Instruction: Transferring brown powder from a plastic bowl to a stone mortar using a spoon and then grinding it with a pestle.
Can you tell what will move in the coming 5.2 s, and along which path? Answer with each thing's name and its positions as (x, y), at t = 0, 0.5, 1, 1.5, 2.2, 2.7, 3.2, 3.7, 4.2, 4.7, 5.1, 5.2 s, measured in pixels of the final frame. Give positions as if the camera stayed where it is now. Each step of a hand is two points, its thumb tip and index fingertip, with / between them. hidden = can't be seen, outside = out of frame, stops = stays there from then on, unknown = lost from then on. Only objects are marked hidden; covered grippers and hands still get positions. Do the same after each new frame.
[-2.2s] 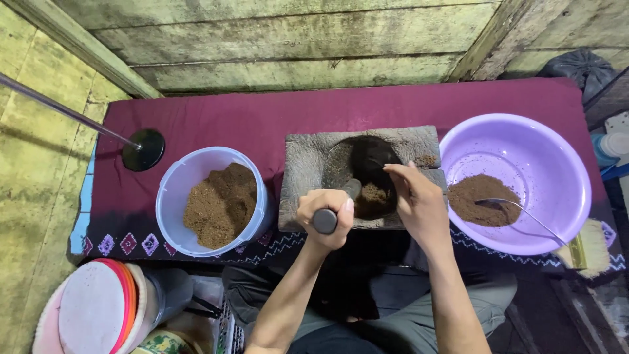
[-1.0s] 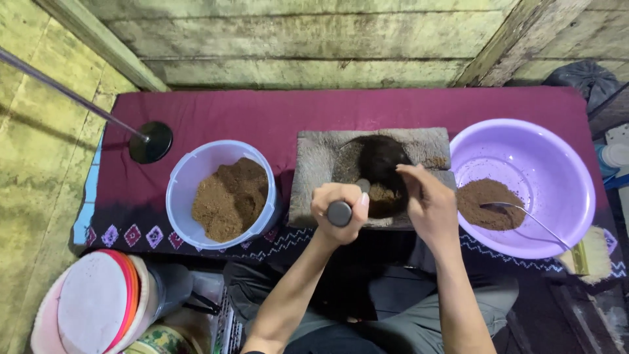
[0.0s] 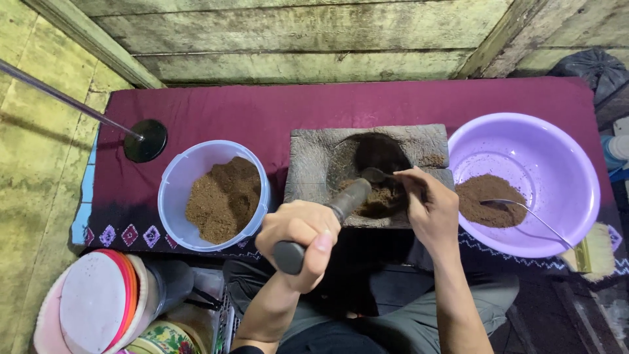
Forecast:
dark grey pestle: (332, 214) (328, 207) (319, 203) (314, 205) (309, 205) (305, 204) (306, 203) (307, 199) (308, 207) (317, 209) (338, 207) (335, 210)
small metal spoon: (395, 177) (397, 191) (389, 197) (390, 195) (379, 193) (377, 192) (375, 191) (372, 186) (378, 181) (395, 171) (392, 181) (387, 183)
left hand: (333, 230)/(320, 257) (337, 196)/(323, 222) (324, 203)/(315, 232) (320, 202)/(313, 231) (314, 201)/(308, 230) (308, 199)/(302, 229) (308, 200)/(303, 228) (306, 199)/(302, 227) (310, 208)/(307, 234) (323, 234)/(314, 258) (352, 226)/(339, 247) (342, 250)/(326, 266)
right hand: (411, 181)/(396, 177) (415, 180)/(406, 179) (399, 186)/(394, 183) (399, 187)/(387, 186) (395, 193)/(383, 192) (386, 193)/(375, 188) (379, 192)/(373, 187) (375, 185)/(368, 180) (392, 186)/(377, 182) (411, 177)/(398, 170) (399, 185)/(388, 178) (401, 191)/(391, 174)

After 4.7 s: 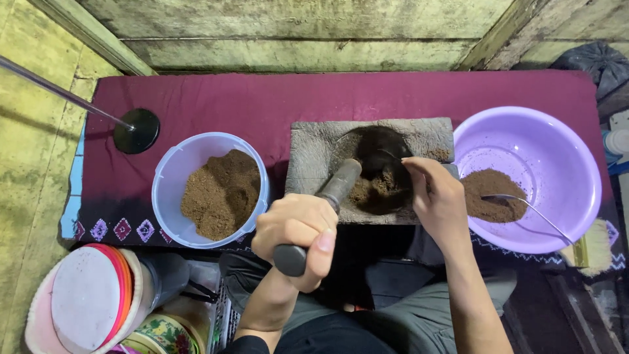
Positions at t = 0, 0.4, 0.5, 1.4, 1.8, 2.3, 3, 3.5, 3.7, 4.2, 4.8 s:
dark grey pestle: (326, 204) (346, 201) (345, 205) (324, 214) (332, 184) (344, 197) (344, 190) (335, 209) (344, 196) (346, 191) (340, 201)
small metal spoon: (400, 163) (396, 174) (391, 176) (396, 174) (402, 182) (404, 177) (392, 189) (399, 175) (399, 171) (402, 160) (391, 162)
left hand: (333, 229)/(322, 254) (362, 221)/(347, 243) (352, 246)/(336, 263) (329, 234)/(315, 258) (330, 176)/(320, 190) (356, 185)/(346, 203) (355, 177)/(345, 196) (344, 242)/(324, 257) (368, 192)/(351, 201) (357, 178)/(344, 200) (354, 190)/(345, 210)
right hand: (416, 170)/(404, 162) (404, 178)/(393, 170) (405, 184)/(396, 166) (412, 175)/(398, 173) (412, 174)/(404, 173) (414, 171)/(405, 169) (398, 185)/(388, 184) (407, 183)/(399, 167) (407, 171)/(396, 168) (416, 167)/(404, 163) (402, 166)/(391, 162)

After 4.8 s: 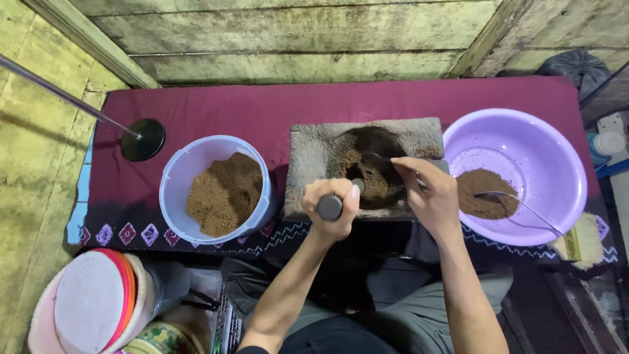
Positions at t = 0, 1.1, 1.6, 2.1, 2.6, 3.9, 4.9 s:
dark grey pestle: (343, 197) (336, 196) (338, 196) (332, 211) (320, 201) (333, 205) (338, 195)
small metal spoon: (392, 162) (387, 160) (394, 165) (401, 175) (384, 182) (385, 184) (394, 161)
left hand: (357, 186)/(348, 206) (356, 190)/(346, 212) (358, 192)/(344, 216) (349, 214)/(334, 243) (331, 207)/(317, 236) (345, 202)/(331, 231) (348, 188)/(338, 207)
right hand: (403, 166)/(392, 162) (406, 170)/(391, 167) (412, 172)/(398, 168) (414, 176)/(401, 174) (397, 187)/(385, 185) (402, 187)/(387, 184) (404, 163)/(392, 161)

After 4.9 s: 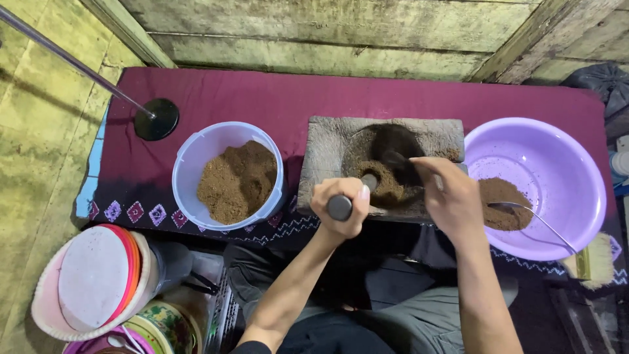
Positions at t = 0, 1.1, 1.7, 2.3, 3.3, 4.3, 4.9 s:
dark grey pestle: (355, 194) (355, 199) (353, 198) (351, 202) (364, 205) (350, 190) (347, 189)
small metal spoon: (411, 163) (403, 171) (404, 160) (404, 166) (394, 178) (407, 176) (416, 180)
left hand: (365, 187)/(354, 206) (374, 197)/(358, 212) (368, 188)/(357, 200) (359, 185)/(346, 206) (376, 209)/(358, 234) (353, 183)/(340, 207) (348, 182)/(338, 206)
right hand: (420, 166)/(409, 163) (420, 174)/(407, 172) (419, 173)/(405, 168) (419, 173)/(406, 168) (410, 184)/(396, 181) (412, 175)/(404, 172) (425, 169)/(416, 169)

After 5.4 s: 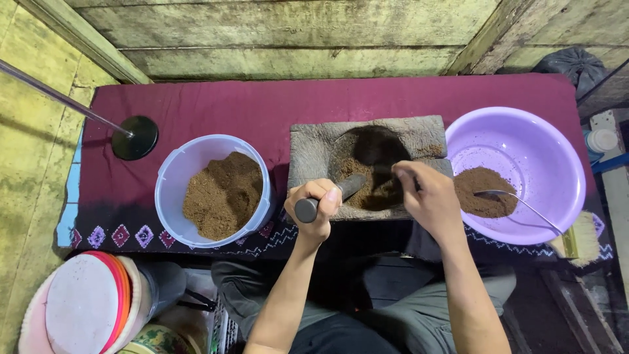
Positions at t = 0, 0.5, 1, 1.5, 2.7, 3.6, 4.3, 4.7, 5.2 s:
dark grey pestle: (333, 195) (325, 198) (319, 201) (312, 202) (310, 199) (314, 206) (316, 209) (320, 207) (323, 206)
small metal spoon: (396, 178) (385, 177) (384, 186) (378, 181) (368, 167) (363, 162) (370, 160) (382, 169) (396, 169)
left hand: (336, 185)/(326, 211) (323, 200)/(310, 228) (300, 210)/(291, 238) (300, 207)/(294, 236) (297, 205)/(291, 237) (311, 207)/(301, 236) (318, 209)/(309, 239) (324, 206)/(315, 235) (331, 205)/(322, 235)
right hand: (401, 170)/(394, 169) (401, 178)/(389, 173) (397, 179)/(388, 175) (391, 181)/(382, 175) (373, 164)/(369, 157) (383, 167)/(361, 174) (386, 161)/(369, 162) (389, 170)/(376, 167) (403, 164)/(396, 163)

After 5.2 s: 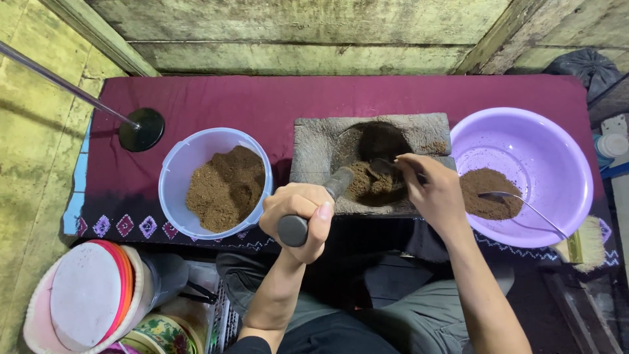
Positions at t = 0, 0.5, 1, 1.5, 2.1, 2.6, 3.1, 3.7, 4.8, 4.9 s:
dark grey pestle: (321, 200) (353, 195) (349, 190) (337, 192) (335, 198) (331, 194) (319, 172) (345, 192) (335, 194) (339, 189)
small metal spoon: (397, 167) (396, 163) (400, 160) (398, 162) (396, 163) (397, 164) (395, 170) (401, 157) (401, 159) (398, 153)
left hand: (329, 198)/(319, 228) (372, 193)/(359, 213) (363, 185)/(347, 203) (346, 191)/(347, 193) (352, 183)/(320, 205) (332, 207)/(318, 234) (324, 157)/(312, 186) (361, 184)/(348, 203) (337, 198)/(322, 228) (355, 173)/(341, 194)

